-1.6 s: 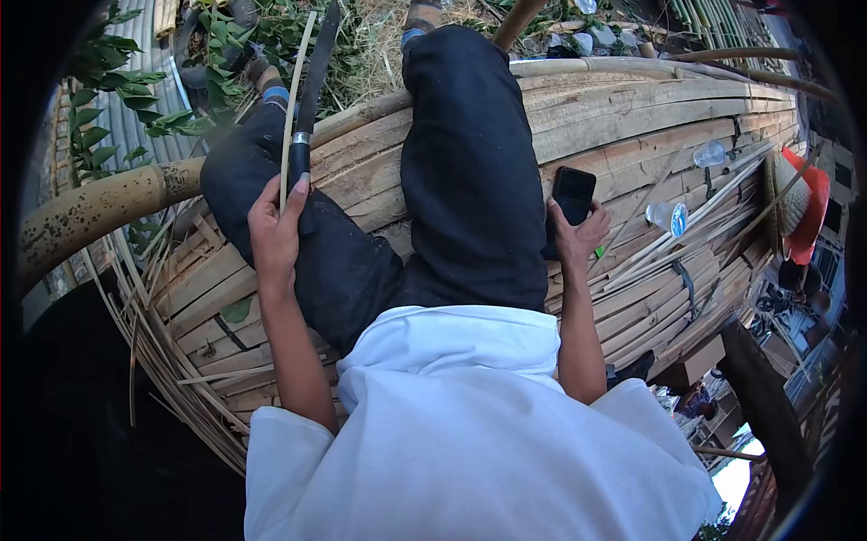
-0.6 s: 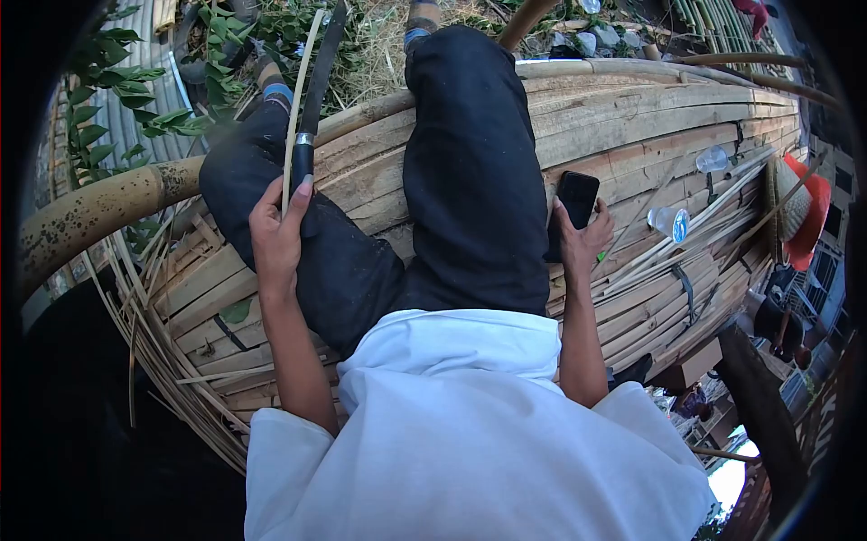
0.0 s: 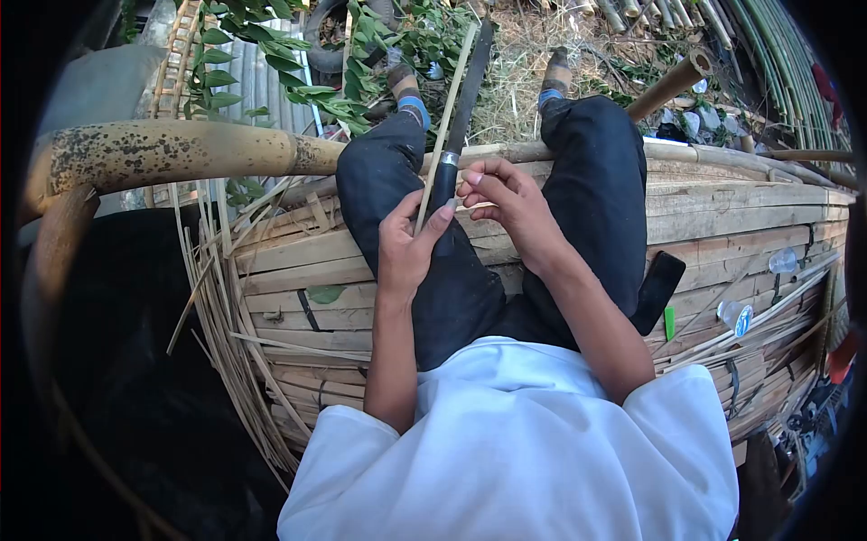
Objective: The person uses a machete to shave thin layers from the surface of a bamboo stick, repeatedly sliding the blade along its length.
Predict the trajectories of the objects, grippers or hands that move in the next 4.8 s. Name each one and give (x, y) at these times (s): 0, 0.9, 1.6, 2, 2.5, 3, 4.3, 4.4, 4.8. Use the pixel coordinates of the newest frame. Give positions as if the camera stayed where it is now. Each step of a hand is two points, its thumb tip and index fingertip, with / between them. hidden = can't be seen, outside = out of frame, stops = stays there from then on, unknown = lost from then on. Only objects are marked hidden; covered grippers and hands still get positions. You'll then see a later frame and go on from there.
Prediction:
machete with black handle: (459, 124) (408, 171) (421, 172) (435, 155) (437, 154) (437, 135) (499, 94) (435, 124) (418, 163)
thin pale bamboo stick: (444, 124) (428, 122) (442, 128) (441, 129) (442, 132) (435, 126) (420, 126) (419, 128) (429, 131)
left hand: (452, 205)/(450, 188) (422, 190)/(427, 176) (426, 196)/(432, 188) (425, 199)/(430, 191) (425, 198)/(429, 194) (425, 194)/(429, 187) (413, 193)/(427, 195) (412, 192)/(428, 195) (417, 200)/(424, 200)
right hand: (473, 171)/(465, 170) (454, 202)/(474, 180) (464, 179)/(486, 160) (472, 164)/(493, 145) (476, 161)/(496, 141) (470, 150)/(498, 136) (495, 91)/(506, 108) (466, 138)/(488, 134) (450, 173)/(475, 153)

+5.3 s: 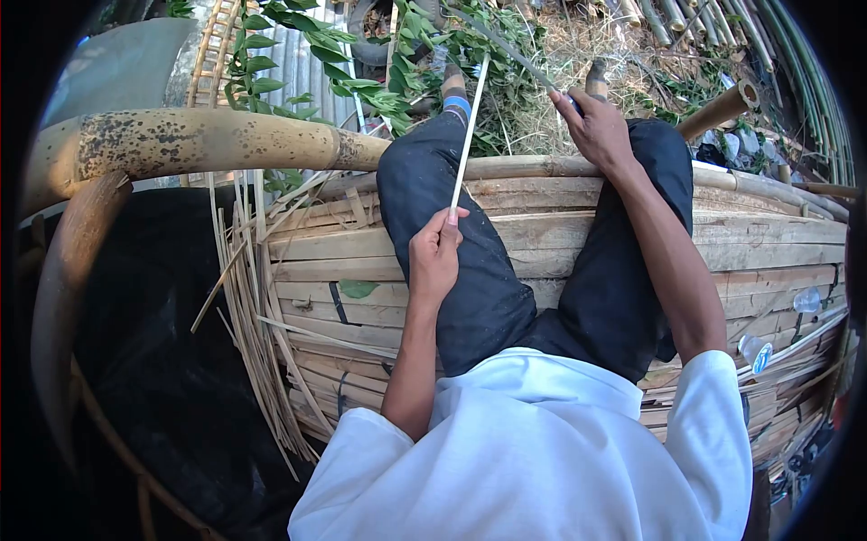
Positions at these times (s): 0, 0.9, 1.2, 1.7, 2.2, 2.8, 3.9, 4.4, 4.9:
machete with black handle: (530, 68) (479, 160) (528, 74) (468, 167) (509, 85) (482, 147) (494, 118) (486, 142) (483, 146)
thin pale bamboo stick: (469, 141) (482, 143) (477, 148) (485, 141) (487, 147) (481, 147) stops
right hand: (552, 94)/(573, 107) (512, 169)/(539, 156) (553, 98)/(570, 117) (504, 178)/(526, 162) (534, 108)/(529, 139) (513, 149)/(526, 173) (523, 129)/(534, 158) (517, 149)/(533, 175) (515, 148)/(530, 173)

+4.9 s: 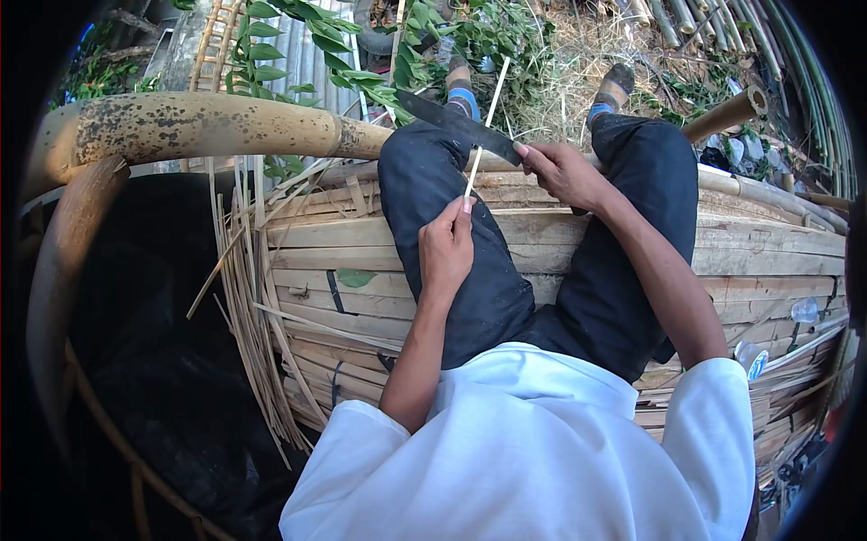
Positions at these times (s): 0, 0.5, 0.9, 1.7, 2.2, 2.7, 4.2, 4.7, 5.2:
machete with black handle: (486, 138) (491, 129) (488, 139) (500, 130) (505, 105) (502, 112) (486, 107) (478, 118) (467, 138)
thin pale bamboo stick: (482, 139) (480, 137) (487, 145) (495, 146) (488, 139) (484, 142) (469, 179) stops
left hand: (466, 200)/(468, 199) (465, 200)/(469, 200) (469, 199)/(469, 197) (472, 199)/(472, 198) (470, 197)/(473, 194) (470, 196)/(475, 196) (456, 193)/(454, 219) (455, 192)/(454, 216) unknown
right hand: (520, 142)/(533, 167) (525, 135)/(537, 160) (518, 145)/(534, 172) (530, 136)/(541, 159) (532, 120)/(542, 152) (538, 119)/(542, 150) (520, 118)/(526, 142) (512, 127)/(521, 150) (502, 143)/(513, 164)

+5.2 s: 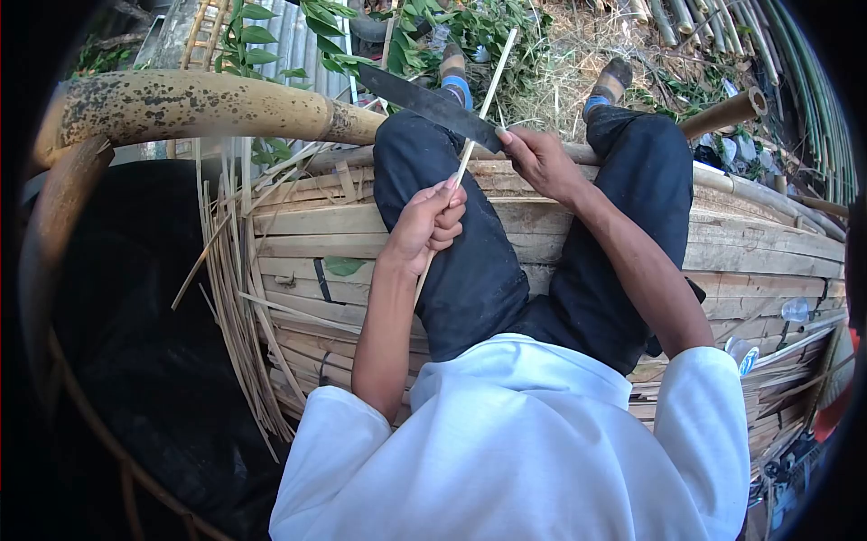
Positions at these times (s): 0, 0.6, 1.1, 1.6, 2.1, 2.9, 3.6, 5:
machete with black handle: (465, 123) (485, 84) (457, 125) (469, 109) (461, 127) (535, 57) (515, 77) (521, 41)
thin pale bamboo stick: (466, 163) (465, 165) (464, 163) (466, 179) (465, 186) (488, 160) (482, 163) outside
right hand: (501, 130)/(511, 151) (517, 100)/(518, 125) (495, 133)/(509, 152) (504, 126)/(513, 141) (496, 138)/(508, 152) (546, 81)/(544, 107) (538, 95)/(535, 123) (536, 104)/(549, 114)

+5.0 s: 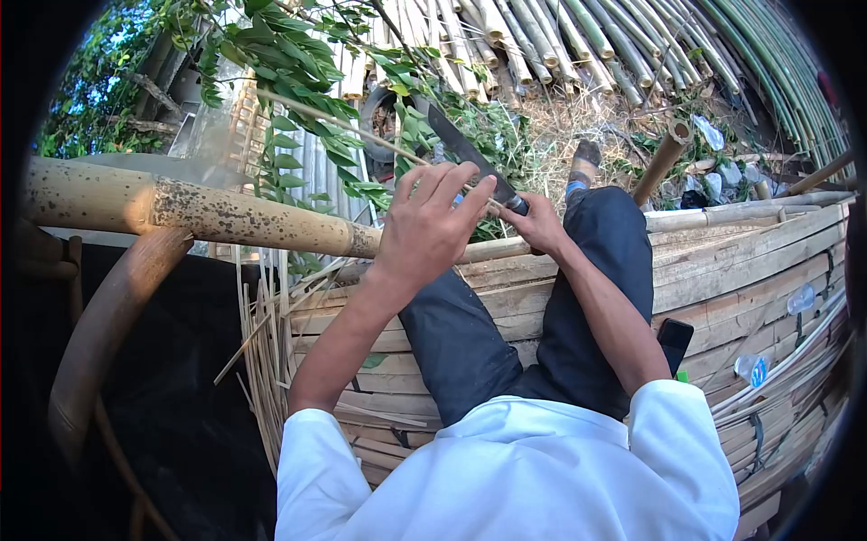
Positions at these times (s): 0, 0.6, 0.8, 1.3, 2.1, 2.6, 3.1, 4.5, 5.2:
machete with black handle: (477, 162) (494, 171) (523, 171) (458, 240) (470, 231) (476, 223) (479, 222) (487, 207) (532, 167)
thin pale bamboo stick: (383, 143) (526, 113) (453, 127) (459, 156) (469, 166) (482, 177) (483, 180) (491, 174) (496, 171)
left hand: (477, 198)/(476, 182) (495, 226)/(501, 233) (468, 229)/(477, 243) (458, 245)/(466, 264) (465, 255)/(472, 278) (471, 256)/(477, 278) (471, 257)/(476, 281) (474, 262)/(480, 284) (478, 255)/(481, 279)
right hand: (495, 210)/(509, 215) (497, 205)/(495, 217) (515, 200)/(517, 194) (496, 242)/(496, 230) (510, 229)/(511, 221) (509, 225)/(515, 221) (512, 227)/(517, 220) (520, 204)/(526, 200) (529, 183)/(535, 185)

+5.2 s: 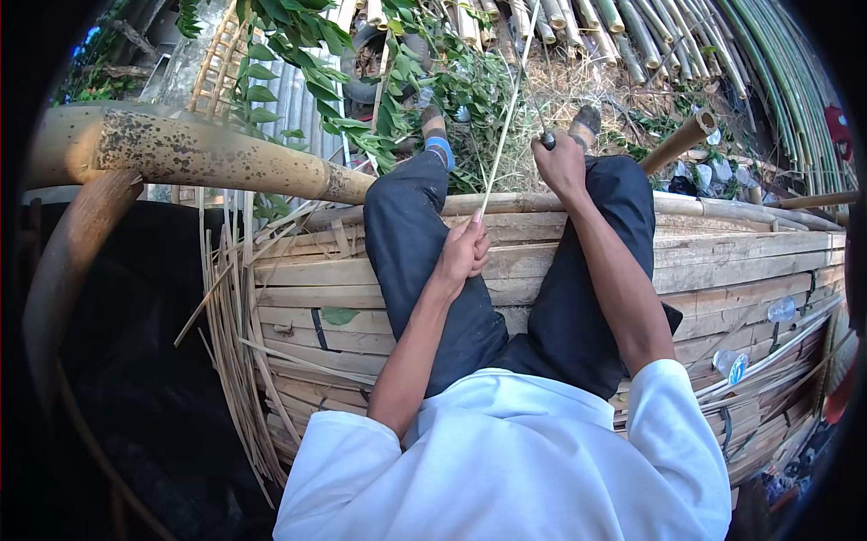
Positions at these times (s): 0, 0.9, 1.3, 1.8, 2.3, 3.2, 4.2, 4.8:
machete with black handle: (542, 122) (489, 163) (482, 168) (484, 177) (593, 100) (453, 204) (493, 151) (469, 202)
thin pale bamboo stick: (508, 119) (502, 127) (499, 124) (500, 124) (489, 118) (487, 128) (488, 134) (497, 135)
left hand: (476, 209)/(477, 237) (473, 212)/(473, 241) (472, 213)/(473, 242) (469, 216)/(472, 244) (462, 224)/(465, 249) (457, 215)/(457, 219) (454, 230)/(453, 230) (460, 226)/(458, 225)
right hand: (536, 139)/(542, 141) (520, 174)/(531, 173) (516, 176)/(524, 172) (519, 176)/(529, 173) (563, 121)/(560, 139) (495, 207)/(503, 199) (522, 173)/(530, 174) (506, 205)/(514, 198)

